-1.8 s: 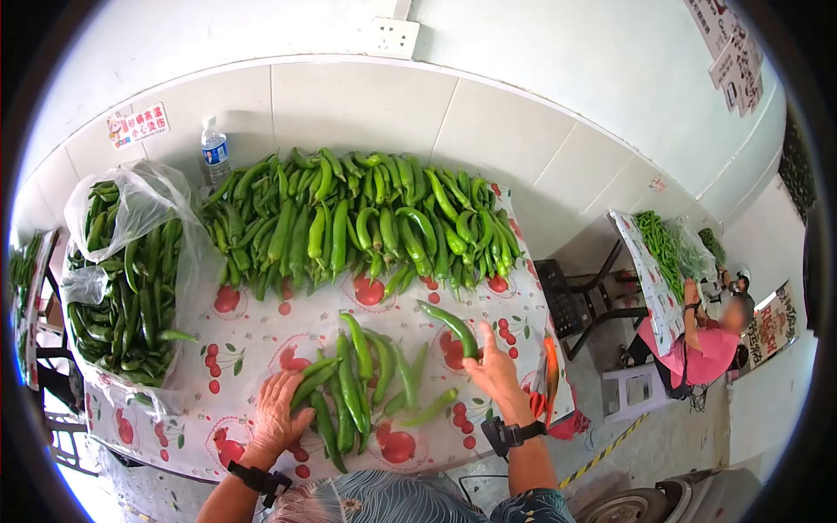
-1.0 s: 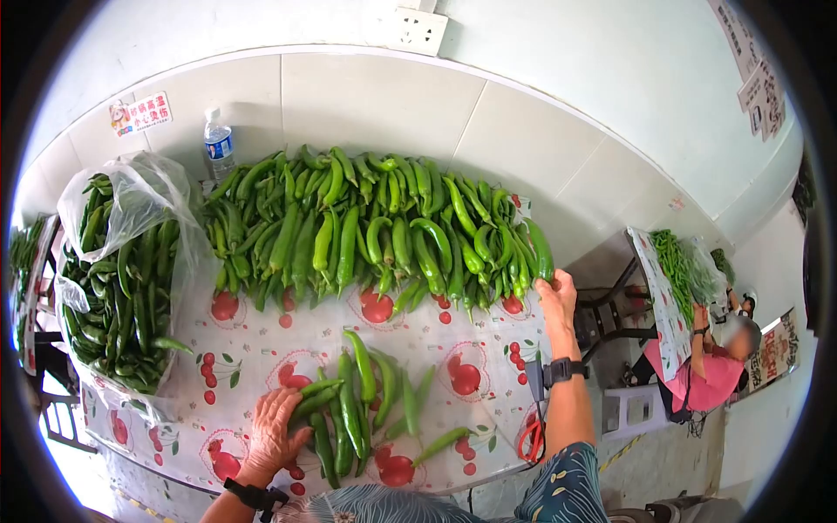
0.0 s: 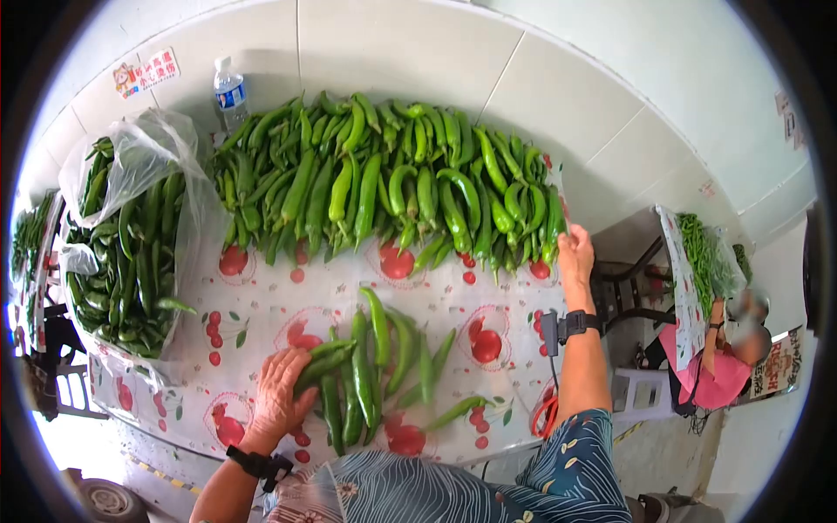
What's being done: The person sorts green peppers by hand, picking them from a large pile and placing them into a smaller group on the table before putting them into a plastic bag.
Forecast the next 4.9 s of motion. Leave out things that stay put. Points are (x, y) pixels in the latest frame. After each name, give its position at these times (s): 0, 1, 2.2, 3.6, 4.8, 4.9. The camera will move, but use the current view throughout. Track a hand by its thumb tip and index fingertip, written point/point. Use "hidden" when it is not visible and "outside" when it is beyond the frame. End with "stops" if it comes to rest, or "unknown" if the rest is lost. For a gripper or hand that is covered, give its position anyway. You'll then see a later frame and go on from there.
slender green pepper: (456, 412) (482, 370) (547, 200) hidden hidden hidden
slim pointed green pepper: (426, 366) (426, 366) (426, 366) (444, 351) (509, 199) (512, 201)
green pepper with stem: (324, 365) (323, 366) (348, 349) stops
left hand: (313, 392)/(306, 356) (312, 389)/(305, 355) (347, 369)/(344, 337) stops
right hand: (559, 234)/(568, 225) (497, 376)/(503, 357) (544, 221)/(549, 220) (468, 366)/(469, 360) (491, 221)/(502, 211) (490, 239)/(497, 227)

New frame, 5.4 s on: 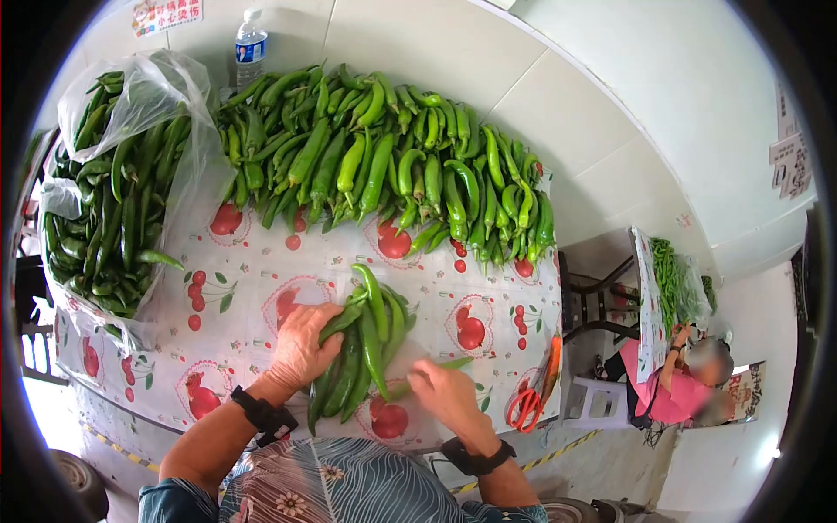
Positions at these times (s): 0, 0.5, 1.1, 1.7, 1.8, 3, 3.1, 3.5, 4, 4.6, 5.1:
long slim green pepper: (438, 370) (485, 335) (529, 205) (504, 184) (505, 182) (504, 198) stops
curved light green pepper: (398, 324) (398, 324) (398, 324) (398, 324) (398, 324) (471, 328) (496, 309) (537, 207) (523, 197) stops
bright light green pepper: (375, 301) (375, 301) (375, 301) (375, 301) (375, 301) (375, 301) (375, 301) (375, 301) (375, 301) (434, 316) (470, 310)
right hand: (413, 379)/(420, 368) (480, 365)/(490, 351) (530, 227)/(540, 216) (508, 205)/(515, 193) (509, 202)/(515, 191) (474, 332)/(480, 318) (503, 316)/(508, 304) (541, 210)/(549, 209) (534, 192)/(538, 192) (412, 342)/(423, 311) (465, 342)/(476, 317)

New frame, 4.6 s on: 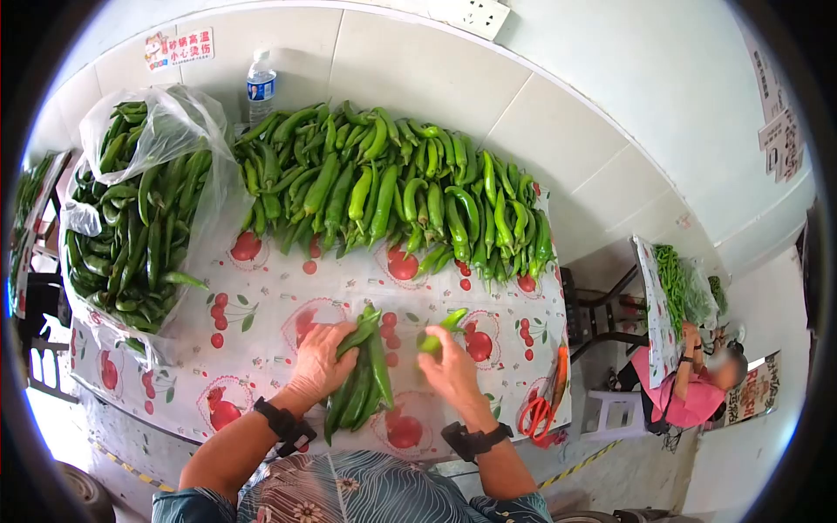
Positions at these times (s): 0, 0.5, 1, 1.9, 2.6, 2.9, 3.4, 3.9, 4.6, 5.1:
bright light green pepper: (442, 329) (477, 324) (520, 236) (485, 210) stops
small thin green chili: (446, 321) (446, 321) (446, 321) (448, 317) (450, 322) (494, 333) hidden hidden hidden hidden
long straight glossy green pepper: (381, 367) (381, 367) (381, 367) (381, 367) (381, 367) (381, 367) (381, 367) (431, 351) (467, 361) (495, 281)
right hand: (423, 354)/(431, 325) (473, 354)/(482, 330) (517, 272)/(530, 252) (456, 343)/(460, 336) (449, 349)/(454, 345) (485, 349)/(484, 348) (455, 373)/(455, 363) (454, 365)/(457, 350) (484, 395)/(489, 377) (497, 333)/(495, 324)

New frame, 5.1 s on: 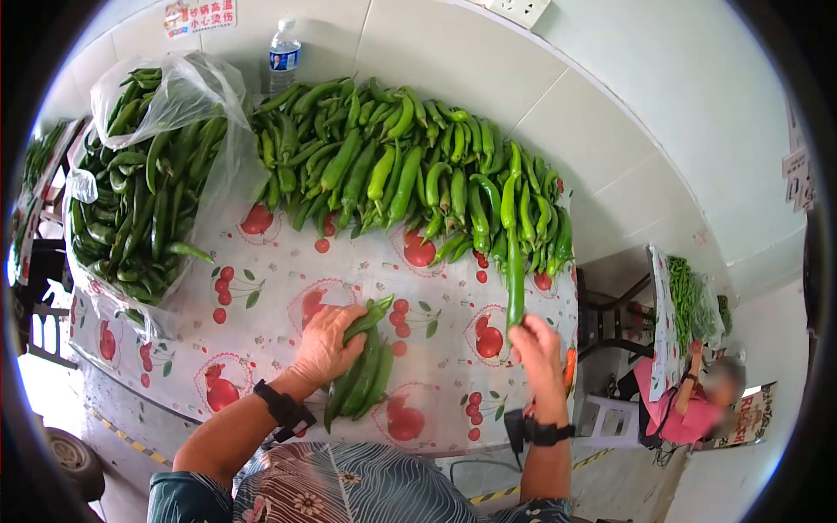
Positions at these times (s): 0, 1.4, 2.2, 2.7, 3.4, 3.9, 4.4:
long straight glossy green pepper: (515, 277) (488, 217) stops
medium green pepper: (379, 375) (379, 375) (391, 372) (442, 335) (484, 189) (472, 198) (472, 198)
left hand: (360, 337)/(363, 311) (355, 332)/(357, 306) (355, 329)/(356, 305) (357, 331)/(358, 307) (356, 332)/(356, 305) (353, 329)/(356, 303) (349, 323)/(348, 296)
right hand: (512, 331)/(510, 322) (483, 282)/(490, 274) (413, 377)/(388, 362) (455, 363)/(464, 348) (483, 209)/(497, 200) (469, 235)/(470, 227) (385, 379)/(375, 354)

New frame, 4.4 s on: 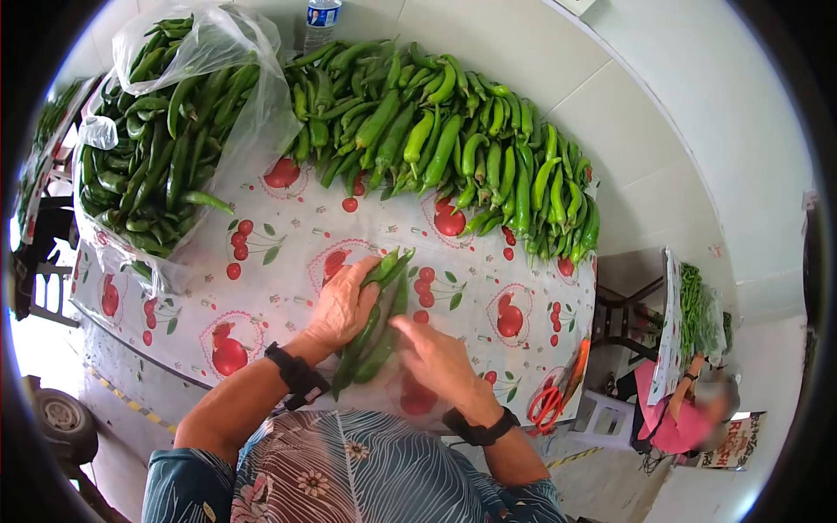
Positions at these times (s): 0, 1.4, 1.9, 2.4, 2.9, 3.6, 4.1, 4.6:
long thick green pepper: (388, 332) (486, 295) (557, 198) (543, 181) stops
long dark green pepper: (353, 356) (353, 356) (353, 356) (353, 356) (353, 356) (368, 350) (477, 325) (451, 339)
green pepper with stem: (390, 273) (390, 278) (388, 277) (388, 278) (385, 279) (370, 315) (352, 291) (364, 302)
short tapered green pepper: (379, 269) hidden hidden hidden hidden (361, 310) hidden hidden
left hand: (374, 287)/(376, 259) (377, 293)/(381, 269) (378, 293)/(380, 267) (379, 294)/(384, 268) (374, 292)/(380, 267) (364, 337)/(368, 308) (337, 314)/(353, 274) (335, 328)/(357, 291)
right hand: (405, 349)/(397, 322) (486, 351)/(485, 347) (546, 231)/(550, 235) (532, 212)/(547, 210) (398, 369)/(396, 351) (372, 350)/(374, 325) (463, 342)/(481, 322) (456, 358)/(467, 342)

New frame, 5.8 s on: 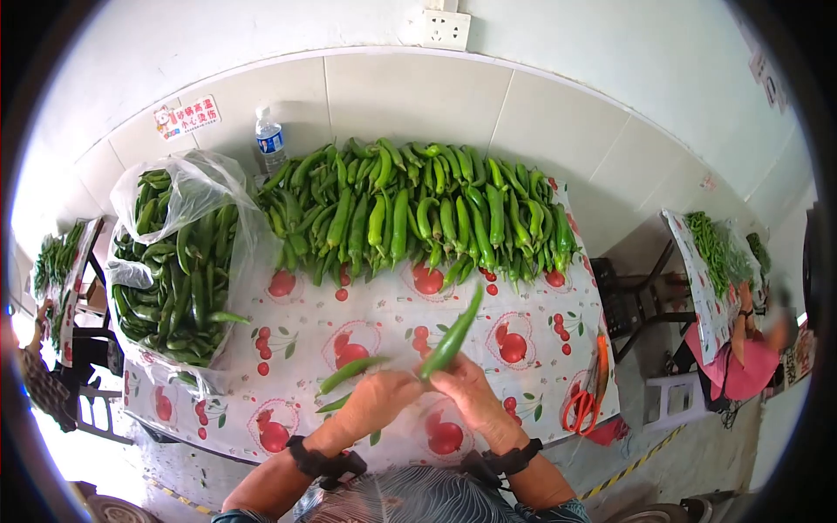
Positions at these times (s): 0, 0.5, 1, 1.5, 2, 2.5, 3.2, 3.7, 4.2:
long dark green pepper: (452, 336) (490, 237) (453, 212) stops
green pepper with stem: (349, 373) (359, 370) (358, 366) (355, 366) (349, 365) (378, 348) (425, 321) (548, 252) (539, 214)
short tapered green pepper: (336, 404) (366, 387) (360, 379) (359, 380) (336, 369) (374, 396) (403, 385) (373, 353) (369, 353)
left hand: (419, 395)/(417, 384) (349, 401)/(342, 367) (352, 403)/(347, 369) (351, 403)/(347, 379) (343, 389)/(332, 373) (368, 379)/(368, 360) (398, 389)/(396, 360) (352, 387)/(360, 364) (346, 387)/(352, 366)
right hand: (435, 370)/(424, 352) (486, 276)/(484, 265) (463, 231)/(475, 226) (458, 228)/(472, 232) (425, 328)/(425, 318) (378, 363)/(379, 358) (423, 358)/(425, 338) (545, 281)/(550, 267) (534, 221)/(542, 214)

